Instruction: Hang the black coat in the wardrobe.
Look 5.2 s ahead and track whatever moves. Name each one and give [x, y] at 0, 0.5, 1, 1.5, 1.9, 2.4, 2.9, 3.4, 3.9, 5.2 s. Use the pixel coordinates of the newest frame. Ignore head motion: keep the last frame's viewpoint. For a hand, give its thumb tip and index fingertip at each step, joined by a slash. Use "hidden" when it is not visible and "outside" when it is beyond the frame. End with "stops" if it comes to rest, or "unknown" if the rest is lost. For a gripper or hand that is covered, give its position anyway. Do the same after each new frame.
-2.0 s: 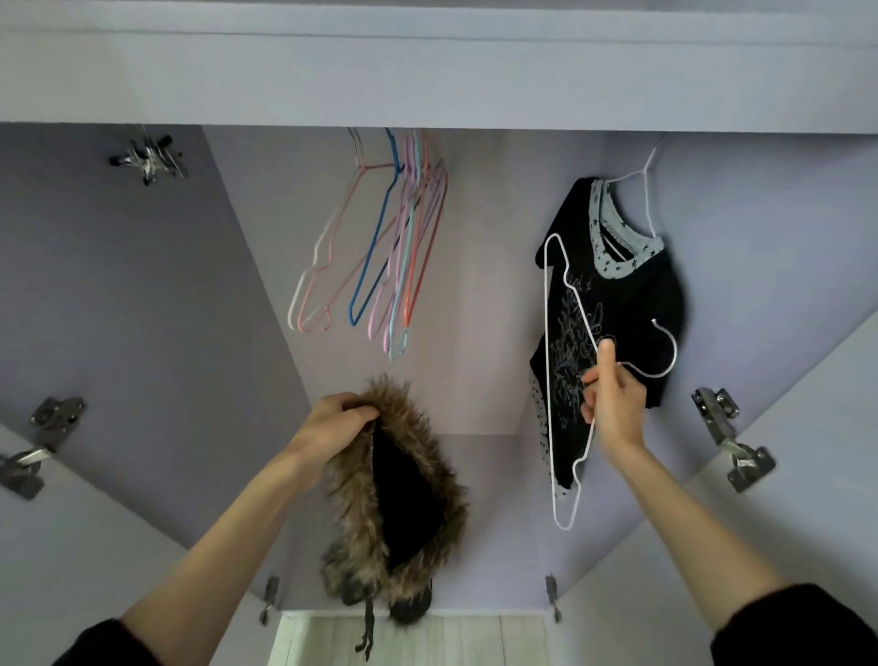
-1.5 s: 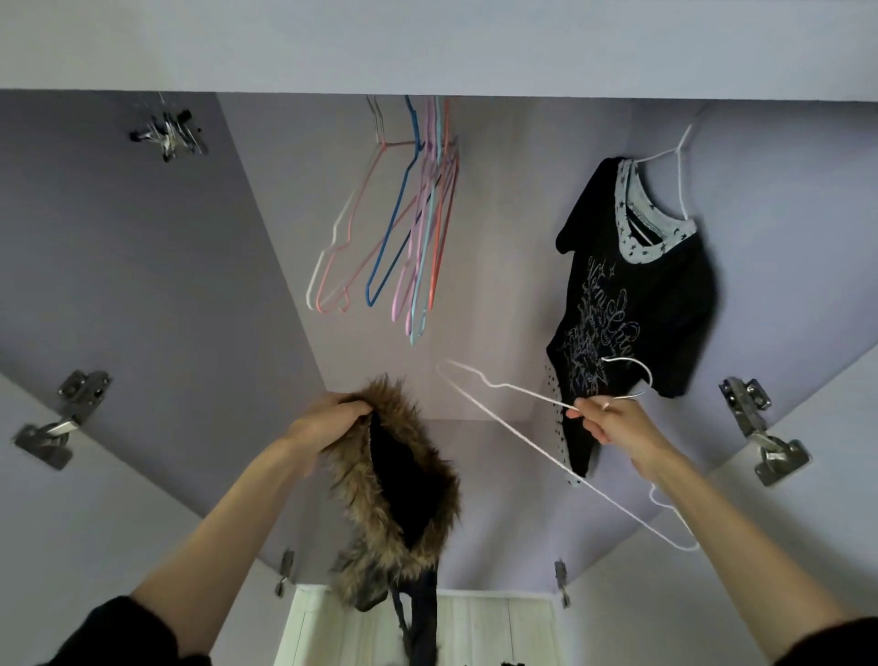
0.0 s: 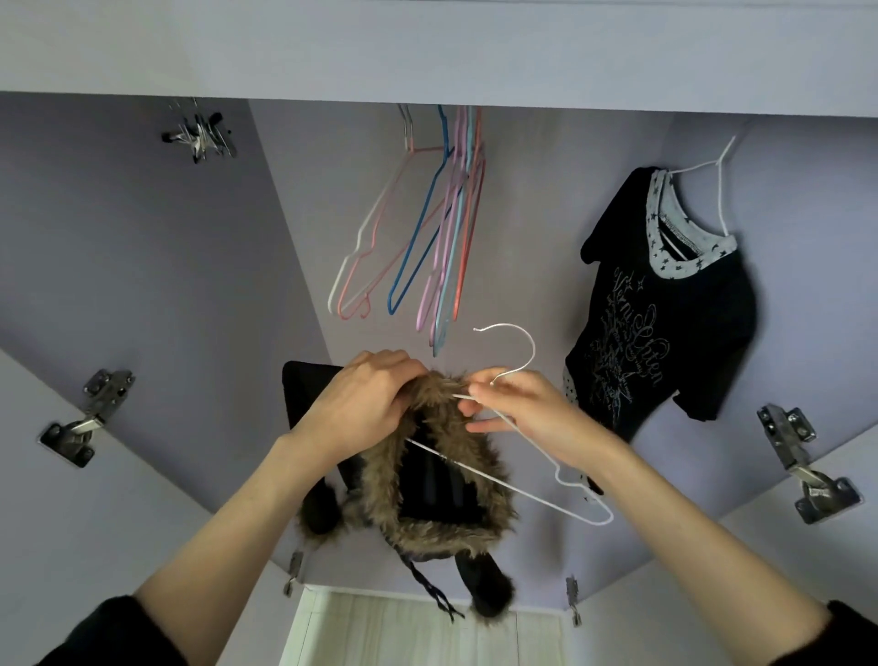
black coat with fur trim: [418, 481] [402, 440] [389, 439] [383, 421] [381, 429] [404, 438] [404, 438] [404, 438] [438, 466] [519, 457]
white wire hanger: [480, 433] [435, 393] [404, 366] [374, 350] [374, 357] [383, 371] [416, 373] [400, 367] [452, 391] [553, 372]
left hand: [407, 386]/[429, 372] [352, 354]/[384, 341] [316, 342]/[340, 321] [287, 337]/[304, 318] [272, 359]/[291, 330] [288, 385]/[312, 362] [327, 381]/[351, 356] [316, 375]/[339, 352] [379, 387]/[391, 380] [396, 375]/[415, 364]
right hand: [466, 392]/[457, 398] [424, 391]/[419, 389] [532, 381]/[526, 362] [562, 404]/[544, 399] [544, 402]/[530, 397] [561, 380]/[560, 383] [525, 378]/[546, 395] [530, 383]/[523, 359] [462, 371]/[455, 370] [569, 353]/[558, 373]

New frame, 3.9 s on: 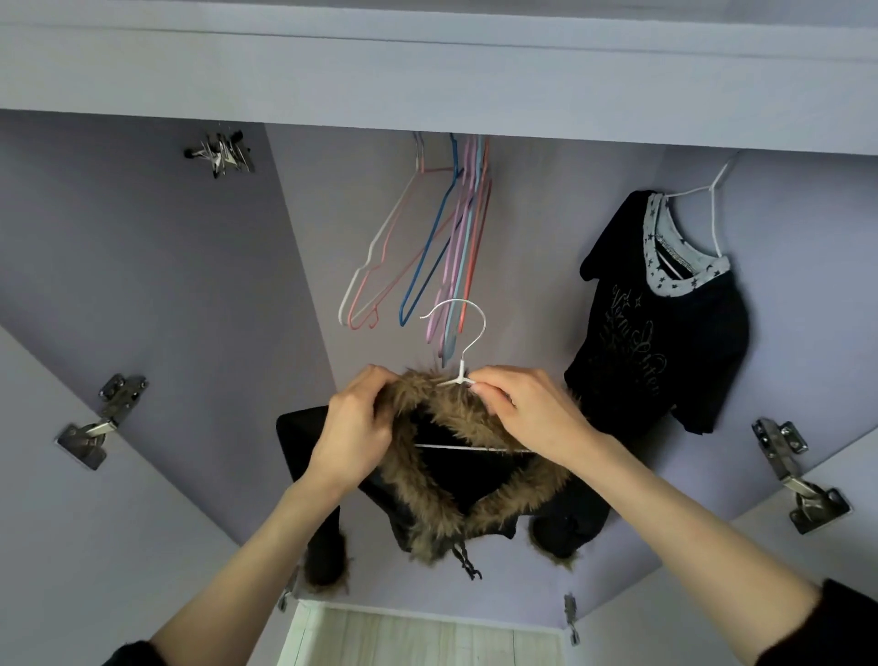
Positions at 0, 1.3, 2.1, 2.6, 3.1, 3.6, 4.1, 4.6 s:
black coat with fur trim: [446, 474] [526, 465] [641, 478] [634, 366] [646, 344] [653, 353] [691, 369] [718, 430]
white wire hanger: [460, 401] [559, 384] [628, 351] [671, 231] [680, 226] [687, 222] [712, 217] [712, 217]
left hand: [389, 396]/[400, 389] [406, 384]/[424, 374] [499, 268]/[566, 212] [500, 205]/[591, 118] [496, 213]/[596, 118] [496, 214]/[589, 119] [553, 313]/[602, 232] outside/[736, 636]
right hand: [470, 382]/[462, 381] [574, 366]/[563, 385] [624, 378]/[604, 340] [654, 244]/[651, 212] [663, 242]/[662, 217] [702, 222]/[705, 205] [743, 297]/[745, 267] outside

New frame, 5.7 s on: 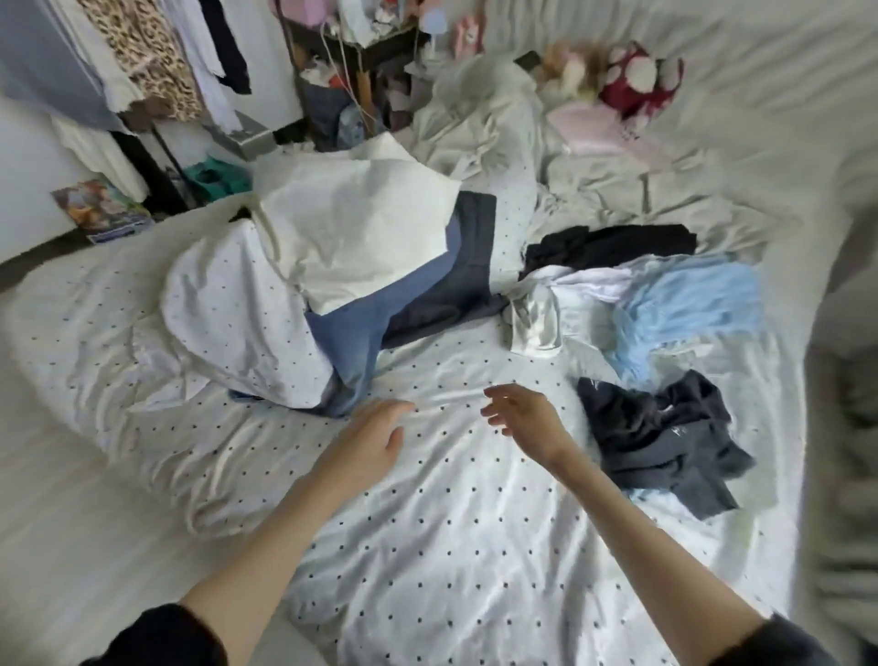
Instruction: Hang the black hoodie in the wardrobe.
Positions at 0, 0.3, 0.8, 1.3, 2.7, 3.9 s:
black sweatshirt with white print: [665, 439] [678, 416] [669, 422] [719, 404] [476, 477] [537, 450]
left hand: [399, 424]/[413, 400] [483, 421]/[493, 389] [480, 438]/[490, 404] [640, 382]/[642, 311] [407, 475]/[415, 449] [450, 200]/[458, 206]
right hand: [496, 404]/[482, 399] [600, 405]/[605, 389] [613, 413]/[608, 414] [718, 349]/[708, 347] [541, 461]/[535, 455] [509, 260]/[507, 265]

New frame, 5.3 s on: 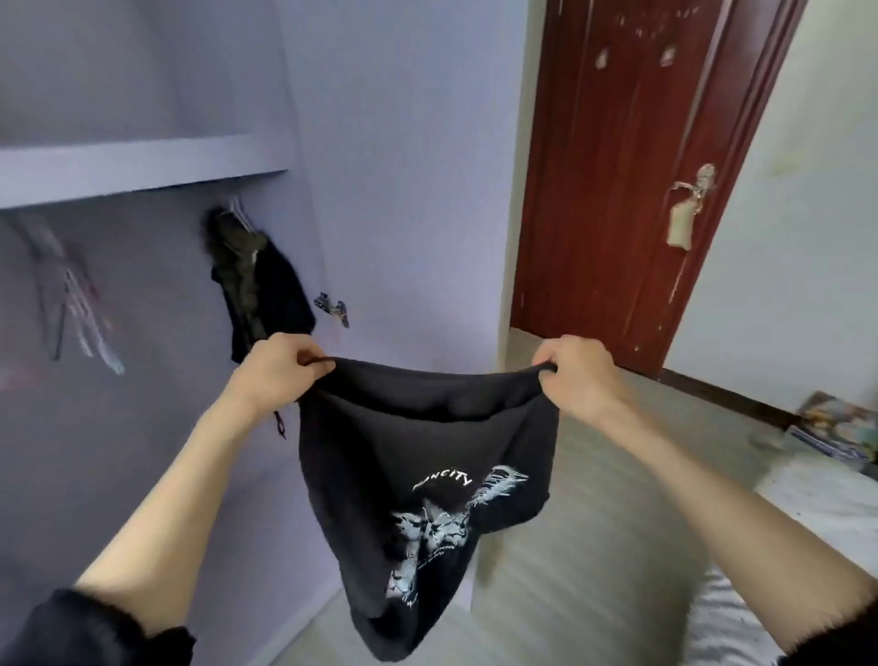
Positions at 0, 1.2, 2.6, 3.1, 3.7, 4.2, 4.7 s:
black sweatshirt with white print: [418, 488] [217, 427] [121, 384] [124, 409] [51, 425] [28, 448] [113, 412]
coral pink plastic hanger: hidden [84, 283] [84, 283] [84, 283] [76, 286] [111, 281] [157, 272]
left hand: [332, 361]/[331, 368] [162, 334]/[152, 343] outside outside outside outside outside
right hand: [556, 366]/[531, 366] [184, 301]/[165, 303] [162, 300]/[154, 306] [169, 309]/[162, 313] [40, 300]/[43, 309] [110, 282]/[88, 274] [159, 270]/[142, 262]

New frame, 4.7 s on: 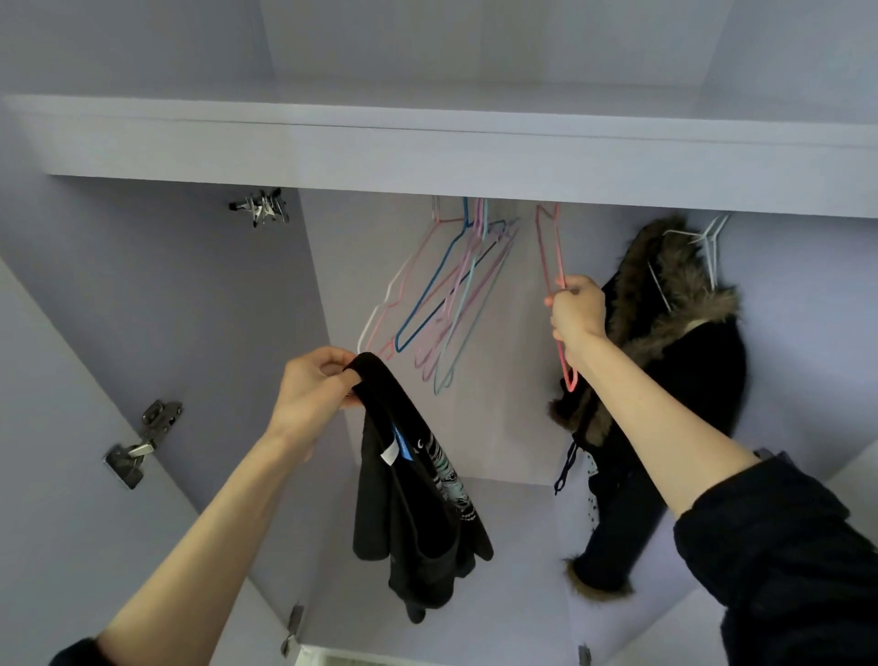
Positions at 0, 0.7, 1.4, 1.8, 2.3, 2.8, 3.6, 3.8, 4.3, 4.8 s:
black sweatshirt with white print: [416, 488] [402, 562] [379, 597] [410, 574] [431, 554] [381, 507] [416, 530] [428, 527] [448, 520] [460, 517]
coral pink plastic hanger: [558, 291] [612, 478] [552, 538] [495, 523] [488, 477] [434, 407] [424, 413] [424, 412] [487, 402] [487, 396]
left hand: [356, 376]/[363, 368] [378, 429]/[392, 423] [363, 473]/[367, 481] [428, 461]/[433, 461] [449, 435]/[457, 424] [384, 375]/[397, 360] [376, 389]/[382, 372] [367, 398]/[371, 381] [363, 389]/[365, 379] [364, 392]/[375, 383]
right hand: [565, 301]/[553, 281] [612, 412]/[595, 454] [548, 480]/[560, 529] [474, 462]/[480, 511] [491, 416]/[495, 446] [469, 532]/[479, 504] [482, 426]/[492, 416] [505, 413]/[501, 384] [545, 410]/[544, 403] [572, 423]/[576, 418]

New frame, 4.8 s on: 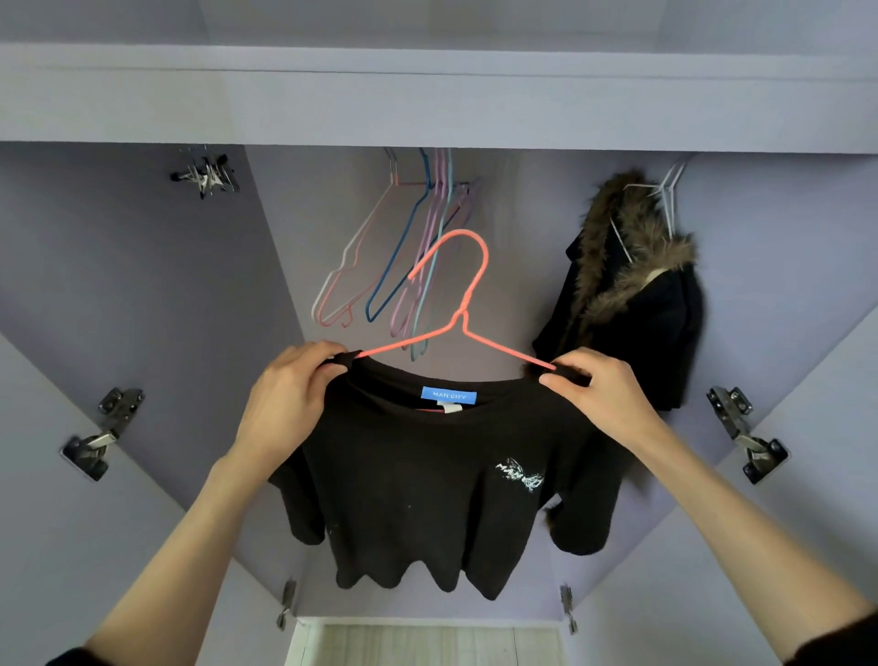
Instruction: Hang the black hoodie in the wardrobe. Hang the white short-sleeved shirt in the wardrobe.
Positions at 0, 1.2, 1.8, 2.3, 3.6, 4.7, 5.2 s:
black sweatshirt with white print: [439, 474] [609, 459] [599, 359] [597, 343] [667, 463] hidden hidden
coral pink plastic hanger: [457, 354] [601, 333] [639, 219] [639, 214] [768, 281] hidden hidden
left hand: [334, 362]/[344, 352] [497, 252]/[575, 185] [457, 209]/[529, 115] [457, 210]/[531, 118] outside unknown
right hand: [541, 377]/[546, 371] [580, 355]/[566, 337] [616, 223]/[607, 203] [619, 210]/[615, 200] outside unknown

